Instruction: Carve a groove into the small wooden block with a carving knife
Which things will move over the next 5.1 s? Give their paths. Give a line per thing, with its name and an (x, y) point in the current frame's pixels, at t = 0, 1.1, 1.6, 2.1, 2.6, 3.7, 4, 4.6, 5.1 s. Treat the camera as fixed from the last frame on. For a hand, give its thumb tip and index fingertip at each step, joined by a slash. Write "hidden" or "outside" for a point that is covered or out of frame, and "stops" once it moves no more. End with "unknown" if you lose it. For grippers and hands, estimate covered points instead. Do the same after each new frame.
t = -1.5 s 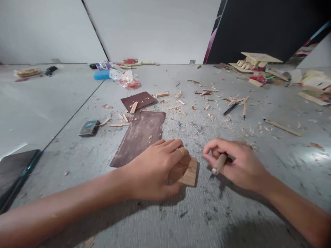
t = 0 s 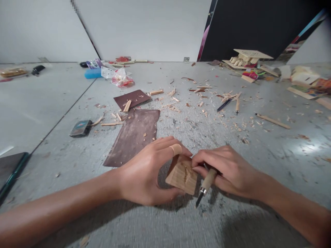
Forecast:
small wooden block: (183, 176) (183, 180) (181, 180) (182, 180) (186, 177) (189, 171) (186, 172) (177, 177) (178, 178)
wooden-handled carving knife: (208, 180) (205, 190) (207, 182) (201, 180) (220, 157) (230, 170) (221, 165) (211, 173) (210, 176)
left hand: (183, 192)/(193, 163) (182, 196)/(191, 153) (173, 187)/(186, 162) (182, 194)/(186, 173) (197, 204)/(179, 168) (186, 191)/(193, 154) (186, 193)/(187, 161) (183, 198)/(179, 173) (184, 196)/(180, 178)
right hand: (196, 168)/(197, 171) (195, 173)/(195, 175) (196, 170)/(188, 169) (193, 170)/(194, 174) (210, 147)/(203, 150) (204, 161)/(203, 168) (200, 158)/(202, 164) (205, 174)/(209, 178) unknown

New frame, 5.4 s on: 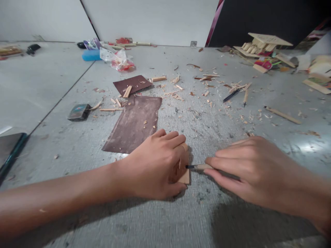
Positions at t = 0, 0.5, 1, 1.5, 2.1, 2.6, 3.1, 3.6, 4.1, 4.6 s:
small wooden block: (180, 167) (181, 169) (181, 170) (181, 169) (182, 170) (183, 169) (182, 170) (182, 170) (192, 177) (189, 173)
wooden-handled carving knife: (210, 168) (209, 169) (207, 169) (206, 169) (211, 167) (210, 166) (207, 168) (205, 169) (214, 172) (218, 177)
left hand: (183, 182)/(180, 169) (184, 181)/(179, 170) (183, 183)/(176, 168) (182, 182)/(178, 168) (184, 176)/(179, 167) (184, 177)/(180, 167) (184, 179)/(179, 170) (185, 181)/(179, 169) (192, 179)/(185, 173) (195, 195)/(188, 171)
right hand: (208, 167)/(219, 177) (209, 170)/(211, 173) (208, 172)/(206, 171) (206, 173)/(204, 170) (210, 165)/(215, 174) (207, 164)/(225, 177) (208, 167)/(214, 175) (206, 172)/(206, 174) (200, 170)/(205, 177) (217, 181)/(212, 179)

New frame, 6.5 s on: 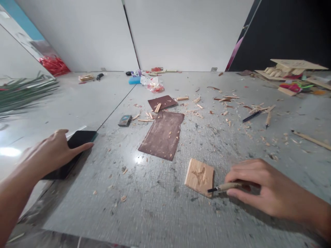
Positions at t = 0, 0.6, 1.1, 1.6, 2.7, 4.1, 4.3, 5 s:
wooden-handled carving knife: (233, 186) (231, 185) (232, 180) (234, 177) (233, 181) hidden (232, 177) (232, 179)
left hand: (92, 135)/(66, 131) (96, 136)/(64, 129) (136, 140)/(124, 125) (195, 187)/(207, 175) (195, 195)/(213, 176) (205, 193)/(200, 179) (207, 195)/(202, 178) (204, 196)/(205, 174)
right hand: (225, 188)/(231, 192) (226, 187)/(228, 190) (231, 181)/(228, 184) (234, 178)/(228, 179) (234, 180)/(226, 180) unknown

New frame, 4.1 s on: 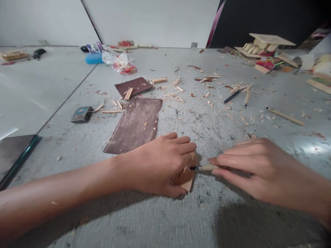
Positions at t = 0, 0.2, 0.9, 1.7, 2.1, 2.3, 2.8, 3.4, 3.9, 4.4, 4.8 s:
wooden-handled carving knife: hidden (215, 167) (215, 168) (214, 168) (215, 170) (214, 170) (212, 171) (236, 164) (234, 160) (229, 163) (236, 159)
left hand: (187, 188)/(181, 175) (189, 189)/(184, 172) (186, 190)/(187, 167) (186, 188)/(185, 169) (185, 188)/(187, 167) (185, 187)/(187, 167) (185, 185)/(188, 167) (195, 179)/(191, 169) (184, 151)/(179, 155) (183, 190)/(190, 155) (190, 186)/(196, 154)

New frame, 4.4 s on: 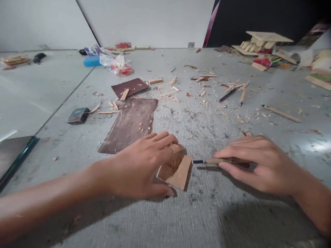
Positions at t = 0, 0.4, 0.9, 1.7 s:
small wooden block: (175, 170) (179, 169) (177, 175) (186, 180)
wooden-handled carving knife: (220, 161) (227, 156) (230, 156) (238, 130)
left hand: (175, 188)/(184, 154) (181, 184)/(187, 152) (175, 195)/(185, 159) (179, 205)/(190, 152)
right hand: (220, 161)/(214, 162) (227, 155)/(220, 156) (230, 154)/(223, 155) (243, 144)/(223, 138)

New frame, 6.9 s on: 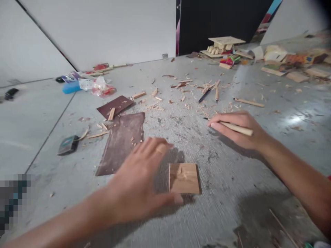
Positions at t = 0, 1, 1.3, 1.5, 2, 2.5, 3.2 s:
small wooden block: (184, 178) (171, 169) (171, 170) (166, 166) (168, 164) (170, 166) (166, 168)
wooden-handled carving knife: (233, 127) (211, 138) (201, 142) (193, 146) (188, 148) (197, 141) (199, 149)
left hand: (183, 195)/(177, 155) (176, 196)/(156, 154) (174, 197)/(156, 153) (170, 189)/(157, 150) (163, 178)/(163, 149) (166, 185)/(164, 149) (165, 188)/(160, 146)

